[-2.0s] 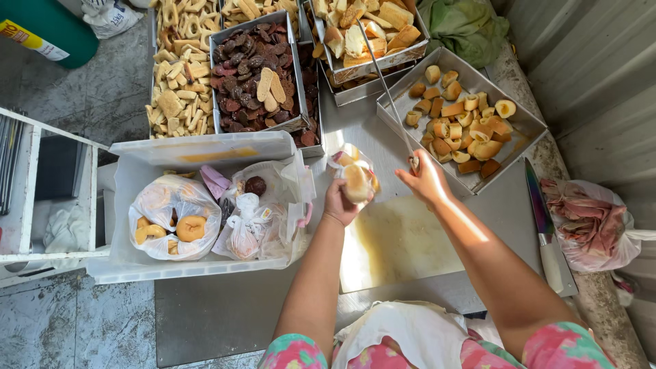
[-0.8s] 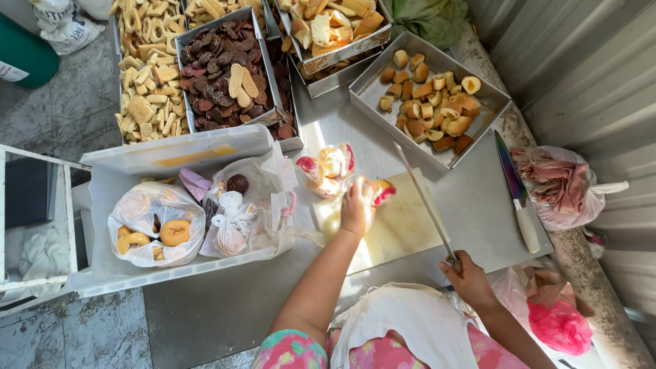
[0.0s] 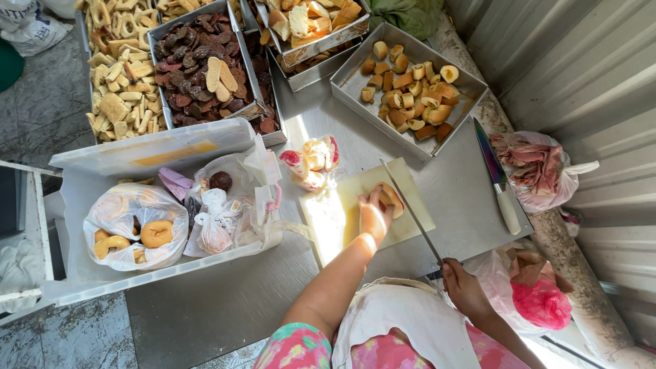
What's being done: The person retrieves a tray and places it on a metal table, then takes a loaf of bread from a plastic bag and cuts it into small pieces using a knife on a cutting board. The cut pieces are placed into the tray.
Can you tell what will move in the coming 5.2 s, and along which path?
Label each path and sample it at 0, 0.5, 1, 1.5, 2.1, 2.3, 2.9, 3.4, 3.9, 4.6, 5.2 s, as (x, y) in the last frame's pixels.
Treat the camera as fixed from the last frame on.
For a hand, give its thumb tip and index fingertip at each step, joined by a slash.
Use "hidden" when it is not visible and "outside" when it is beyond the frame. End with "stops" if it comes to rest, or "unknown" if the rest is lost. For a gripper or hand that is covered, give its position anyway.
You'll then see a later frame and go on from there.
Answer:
long serrated bread knife: (414, 217) (413, 224) (419, 232) (384, 187) (421, 244) (418, 235) (441, 242) (455, 238) (447, 233) (419, 228) (413, 225)
left hand: (393, 208)/(380, 185) (387, 202)/(379, 186) (389, 202)/(381, 187) (390, 203)/(382, 192) (389, 202)/(381, 193) (389, 203)/(381, 193) (363, 162)/(347, 152) (394, 184)/(403, 182) (385, 201)/(400, 190) (378, 211)/(373, 186) (377, 210)/(374, 187)
right hand: (445, 266)/(441, 270) (446, 267)/(444, 275) (453, 278)/(453, 285) (413, 220)/(417, 231) (455, 289)/(455, 295) (446, 275)/(447, 280) (468, 291)/(466, 302) (480, 293)/(475, 304) (472, 285)/(468, 298) (448, 271)/(449, 280) (445, 267)/(445, 275)

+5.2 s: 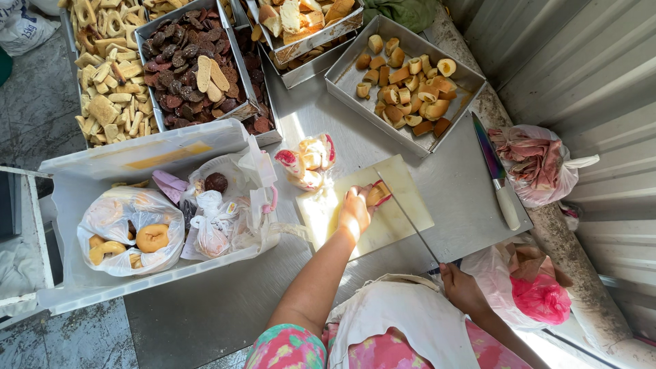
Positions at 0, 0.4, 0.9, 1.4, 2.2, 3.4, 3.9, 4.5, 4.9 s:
long serrated bread knife: (411, 221) (403, 220) (383, 195) (411, 231) (375, 196) (447, 229) (453, 218) (441, 219) (439, 221)
red-filled bread roll: (375, 195) (376, 193) (376, 192) (379, 195) (379, 192) (395, 138) (375, 64) stops
left hand: (374, 208)/(370, 185) (374, 207)/(369, 185) (374, 207)/(370, 186) (377, 211)/(368, 185) (373, 206)/(363, 195) (400, 155)/(401, 130) (350, 73)/(356, 65) (309, 158)/(308, 152) (314, 158)/(314, 147)
right hand: (443, 265)/(443, 271) (442, 268)/(445, 272) (413, 232)/(415, 239) (447, 280)/(448, 283) (405, 231)/(409, 241) (472, 281)/(467, 299) (471, 271)/(463, 279) (462, 268)/(458, 283) (461, 271)/(458, 287)

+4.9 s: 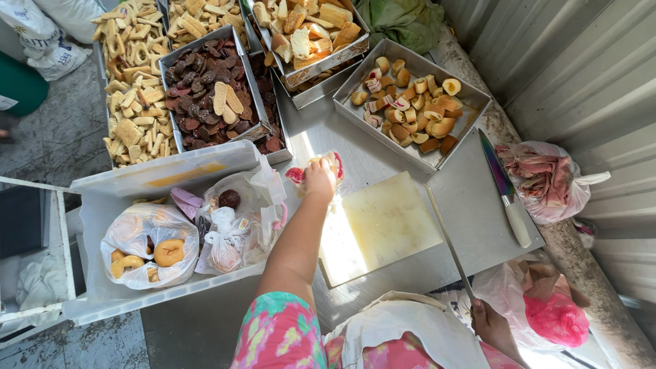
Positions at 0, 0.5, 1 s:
red-filled bread roll: (329, 165) (329, 165) (358, 175)
left hand: (328, 181)/(328, 171) (329, 180)/(330, 167) (350, 177)/(346, 159)

